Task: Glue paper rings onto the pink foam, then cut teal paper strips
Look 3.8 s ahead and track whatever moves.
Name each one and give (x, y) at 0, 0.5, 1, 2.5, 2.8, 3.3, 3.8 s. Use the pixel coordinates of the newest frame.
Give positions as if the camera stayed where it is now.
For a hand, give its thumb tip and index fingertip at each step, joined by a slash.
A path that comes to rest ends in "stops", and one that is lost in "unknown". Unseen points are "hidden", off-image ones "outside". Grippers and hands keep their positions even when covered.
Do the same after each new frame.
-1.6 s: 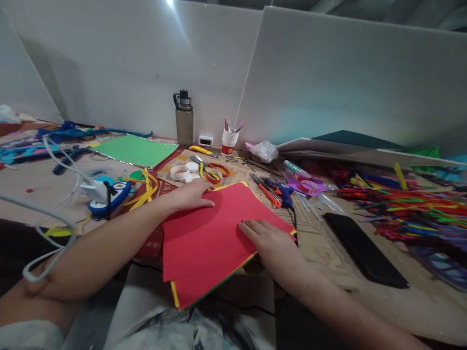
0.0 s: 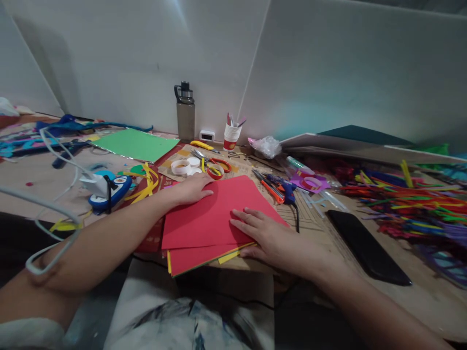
stack of colored paper with red top sheet: (215, 220) (212, 205) (216, 207) (216, 213) (217, 214) (212, 212) (212, 212)
left hand: (213, 191)/(215, 182) (210, 184)/(214, 175) (218, 188)/(221, 178) (219, 190)/(215, 178) (221, 195)/(217, 177) (222, 195)/(218, 176) (238, 180)/(239, 179)
right hand: (240, 252)/(230, 219) (215, 229)/(218, 208) (227, 185)/(230, 173) (236, 182)/(234, 172) (226, 190)/(227, 178) (224, 191)/(224, 178) (223, 192)/(223, 182)

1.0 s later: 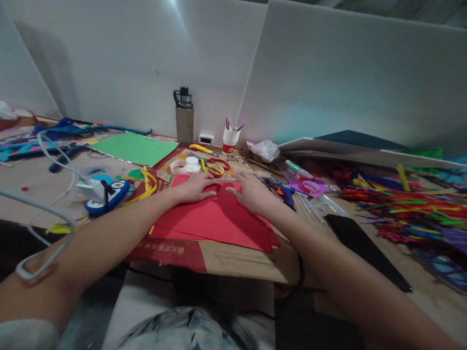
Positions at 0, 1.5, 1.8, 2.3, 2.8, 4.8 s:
teal paper sheet: (356, 139) (356, 139) (356, 139) (356, 139) (356, 139) (164, 116)
left hand: (217, 193)/(220, 183) (219, 195)/(215, 182) (221, 200)/(217, 182) (221, 200)/(217, 181) (238, 185)/(238, 184) unknown
right hand: (226, 190)/(230, 177) (235, 186)/(234, 176) (226, 195)/(227, 182) (223, 196)/(224, 183) (223, 197)/(222, 186) (199, 198)/(216, 138)

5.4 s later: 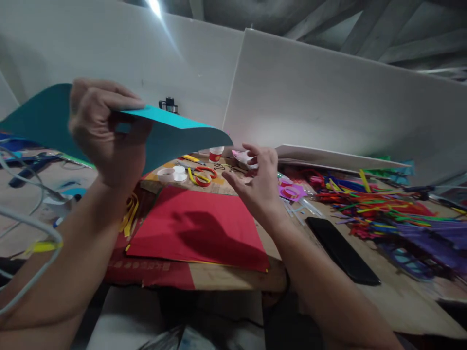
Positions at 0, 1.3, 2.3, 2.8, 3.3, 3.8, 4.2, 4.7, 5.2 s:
teal paper sheet: (135, 126) (223, 156) (215, 173) (217, 174) (215, 172) (213, 186) (209, 189) (213, 187) (215, 186)
left hand: (159, 117)/(150, 109) (176, 144)/(177, 138) (189, 166)/(186, 167) (191, 167)/(185, 175) (189, 162)/(189, 166) (190, 209)/(189, 200) (213, 233)/(215, 221) (208, 215)/(207, 218) (208, 211)/(204, 215)
right hand: (224, 174)/(239, 147) (279, 162)/(280, 155) (256, 180)/(253, 182) (257, 177)/(258, 183) (251, 184)/(250, 182) (249, 212)/(240, 208) (236, 222)/(233, 215) (231, 216)/(230, 219) (229, 217)/(228, 219)

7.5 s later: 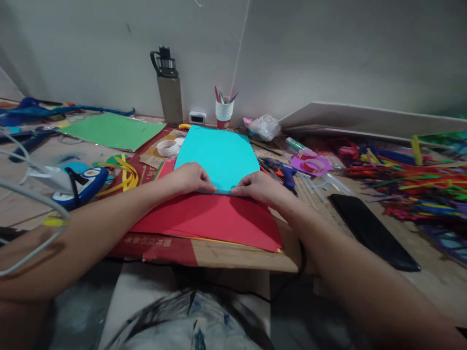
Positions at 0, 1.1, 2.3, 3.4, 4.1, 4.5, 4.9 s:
left hand: (215, 189)/(207, 191) (215, 189)/(203, 189) (215, 193)/(203, 189) (227, 191)/(216, 189) stops
right hand: (231, 191)/(237, 195) (238, 188)/(246, 196) (239, 190)/(246, 196) (251, 191)/(258, 196) (253, 193)/(256, 194) (262, 191)/(263, 193) (252, 191)/(256, 195)

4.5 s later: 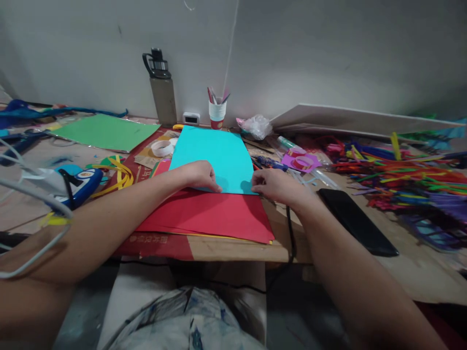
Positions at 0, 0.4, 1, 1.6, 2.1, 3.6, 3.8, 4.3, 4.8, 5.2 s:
left hand: (222, 192)/(210, 189) (221, 191)/(210, 188) (222, 192)/(210, 188) (222, 192)/(211, 188) (193, 189)/(186, 188) (175, 188)/(164, 187) stops
right hand: (255, 188)/(256, 190) (245, 188)/(249, 192) (246, 189)/(247, 192) (238, 188)/(235, 191) (225, 190)/(225, 191) (200, 189)/(194, 188) (199, 191)/(185, 188) (202, 193)/(184, 190) (194, 201)/(185, 193) (193, 203)/(188, 201)

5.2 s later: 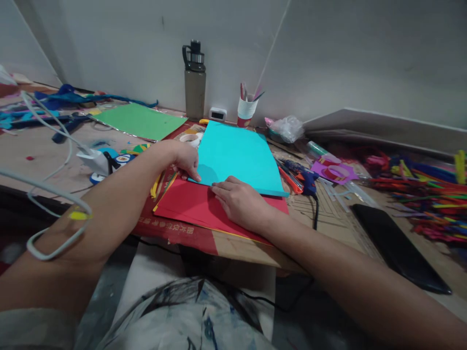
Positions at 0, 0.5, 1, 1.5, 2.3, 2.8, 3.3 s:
left hand: (201, 183)/(186, 178) (198, 183)/(184, 178) (193, 172)/(185, 167) (215, 184)/(208, 183) (219, 186)/(207, 184) (220, 186)/(208, 184) (224, 185)/(209, 183)
right hand: (217, 197)/(212, 194) (210, 198)/(209, 191) (208, 199)/(207, 190) (224, 198)/(224, 199) (267, 204)/(261, 201) (292, 204)/(287, 198) (230, 203)/(232, 201)

